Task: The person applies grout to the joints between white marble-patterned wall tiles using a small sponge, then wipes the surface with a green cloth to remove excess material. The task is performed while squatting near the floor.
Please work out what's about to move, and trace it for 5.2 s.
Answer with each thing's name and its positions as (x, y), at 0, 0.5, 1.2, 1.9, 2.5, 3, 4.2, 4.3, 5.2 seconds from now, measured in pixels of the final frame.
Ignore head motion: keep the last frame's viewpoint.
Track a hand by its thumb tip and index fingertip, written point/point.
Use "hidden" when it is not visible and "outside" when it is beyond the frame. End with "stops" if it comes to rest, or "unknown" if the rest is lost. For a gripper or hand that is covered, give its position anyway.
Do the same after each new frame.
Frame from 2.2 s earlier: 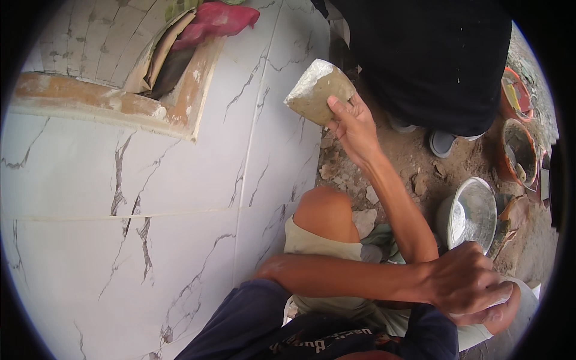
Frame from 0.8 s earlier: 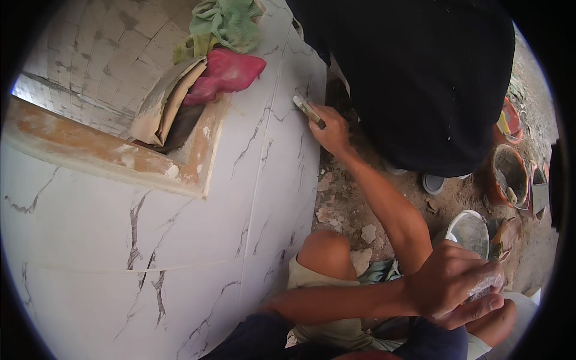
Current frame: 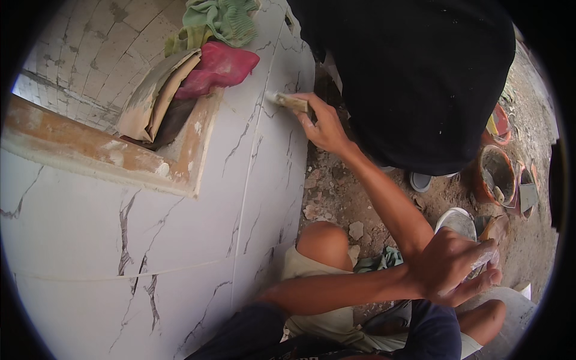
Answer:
small tan grout sponge: (289, 102) (305, 111) (301, 80) (318, 111) (460, 252) (441, 263) (340, 153) (313, 124) (286, 87)
left hand: (493, 277)/(484, 264) (496, 275)/(486, 260) (501, 271)/(497, 251) (494, 273)/(484, 259) (479, 177)/(472, 192) (482, 208)/(483, 212) (492, 256)/(494, 225) (496, 253)/(490, 237) (496, 262)/(501, 221)
right hand: (300, 115)/(294, 99) (313, 119)/(313, 106) (302, 90)/(308, 75) (319, 123)/(322, 109) (461, 252)/(464, 248) (443, 262)/(443, 257) (350, 168)/(354, 155) (317, 138)/(326, 129) (287, 100)/(296, 90)

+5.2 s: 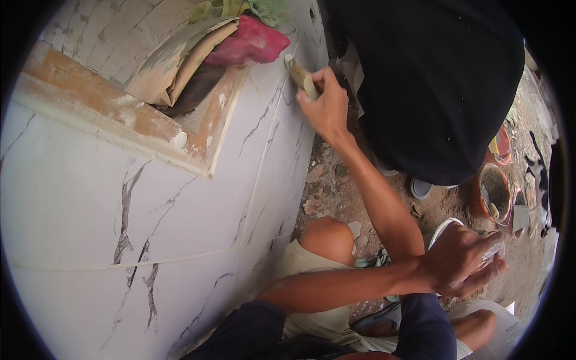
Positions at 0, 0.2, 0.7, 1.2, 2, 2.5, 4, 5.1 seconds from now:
small tan grout sponge: (301, 77) (304, 97) (306, 89) (300, 76) (334, 56) (297, 94) (299, 111) (300, 116)
left hand: (495, 269)/(501, 231) (496, 267)/(502, 231) (498, 258)/(497, 237) (497, 272)/(504, 234) (505, 292)/(504, 275) (507, 239)/(495, 236) (508, 273)/(510, 244) (508, 273)/(507, 254)
right hand: (301, 91)/(311, 82) (319, 107)/(327, 101) (310, 100)/(319, 95) (305, 92)/(311, 75) (332, 63)/(339, 52) (310, 109)/(304, 85) (306, 126)/(310, 121) (307, 132)/(311, 128)

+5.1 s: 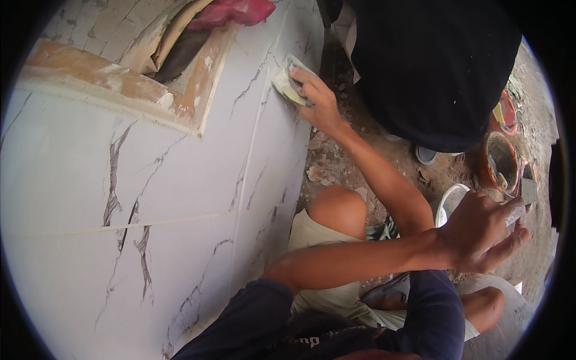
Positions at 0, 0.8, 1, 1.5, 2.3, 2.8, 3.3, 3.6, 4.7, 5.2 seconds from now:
small tan grout sponge: (291, 81) (281, 81) (290, 83) (278, 68) (302, 49) (303, 55) (291, 39) (299, 42) (282, 73) (299, 59)
left hand: (519, 239)/(516, 217) (516, 236)/(512, 220) (515, 237)/(516, 208) (514, 229)/(507, 218) (505, 241)/(506, 221) (519, 220)/(507, 207) (517, 214)/(508, 205) (516, 235)/(511, 222) (516, 219)/(510, 203) (512, 212)/(503, 202)
right hand: (300, 97)/(303, 92) (288, 95)/(299, 85) (296, 99)/(304, 95) (278, 82)/(290, 70) (299, 60)/(305, 42) (303, 66)/(305, 50) (295, 49)/(292, 32) (305, 60)/(299, 38) (292, 81)/(293, 64) (300, 69)/(306, 60)

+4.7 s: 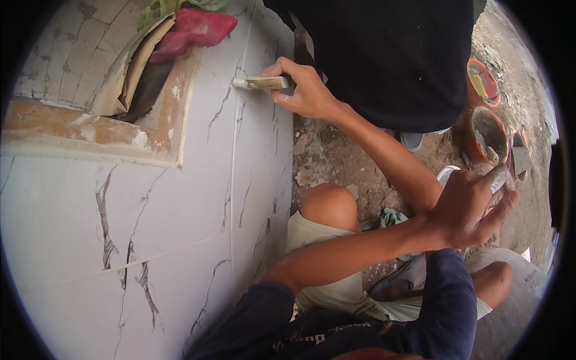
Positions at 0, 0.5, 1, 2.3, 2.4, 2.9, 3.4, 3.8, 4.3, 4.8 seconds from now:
small tan grout sponge: (261, 83) (277, 65) (259, 62) (253, 106) (250, 63) (292, 160) (321, 120) (336, 113) (423, 183) (442, 200)
left hand: (514, 200)/(507, 184) (509, 193)/(499, 184) (506, 175)/(494, 178) (507, 178)/(495, 176) (512, 183)/(500, 179) (515, 198)/(504, 188) (504, 231)/(498, 218) (506, 238)/(500, 221) (479, 321)/(475, 306) (466, 327)/(459, 315)
right hand: (271, 89)/(271, 72) (279, 75)/(284, 65) (268, 73)/(271, 60) (274, 109)/(262, 97) (270, 72)/(257, 57) (309, 156)/(296, 153) (327, 129)/(328, 110) (340, 118)/(343, 100) (432, 190)/(414, 162) (445, 203)/(440, 190)

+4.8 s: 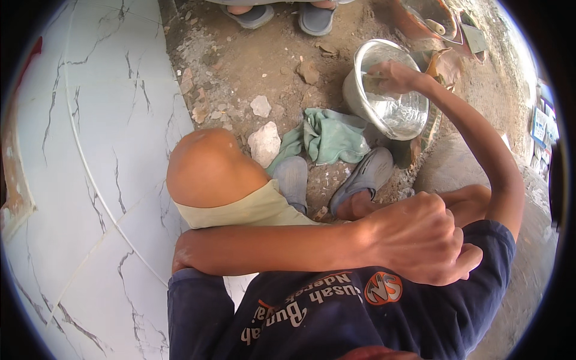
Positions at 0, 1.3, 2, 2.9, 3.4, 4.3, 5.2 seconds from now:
green cloth: (326, 138) (152, 133) (103, 134) (154, 94) (169, 99) (213, 98) (207, 114)
left hand: (453, 258)/(438, 244) (446, 251)/(440, 234) (422, 265)/(401, 234) (176, 346)/outside (172, 344)/outside (169, 345)/outside (169, 344)/outside
right hand: (381, 86)/(370, 73) (163, 99)/(166, 98) (93, 130)/(89, 115) (79, 103)/(83, 88) (90, 132)/(88, 118) (162, 89)/(168, 72) (178, 85)/(186, 79)

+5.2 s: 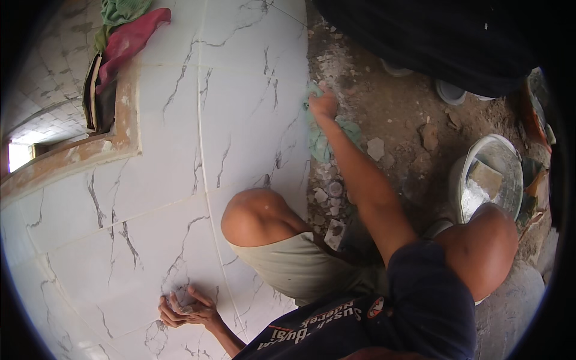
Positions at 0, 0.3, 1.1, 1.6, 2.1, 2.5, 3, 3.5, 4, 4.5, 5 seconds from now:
green cloth: (326, 133) (326, 124) (339, 133) (346, 115) (353, 111) (349, 118) (350, 118) (352, 116) (336, 119) (335, 137) (329, 135)
left hand: (187, 288)/(168, 294) (188, 287)/(169, 294) (191, 287)/(175, 295) (195, 281)/(176, 288) (193, 280)/(172, 290) (192, 281)/(173, 290) (193, 281)/(173, 290) (191, 279)/(171, 291) (190, 283)/(170, 295) (188, 288)/(168, 297) (187, 289)/(170, 307)
right hand: (310, 92)/(319, 88) (319, 88)/(329, 88) (359, 97)/(360, 85) (372, 88)/(377, 79) (376, 90)/(382, 77) (371, 87)/(381, 77) (374, 88)/(381, 78) (375, 71)/(381, 64) (337, 75)/(335, 74) (312, 87)/(317, 82) (305, 89)/(307, 87)

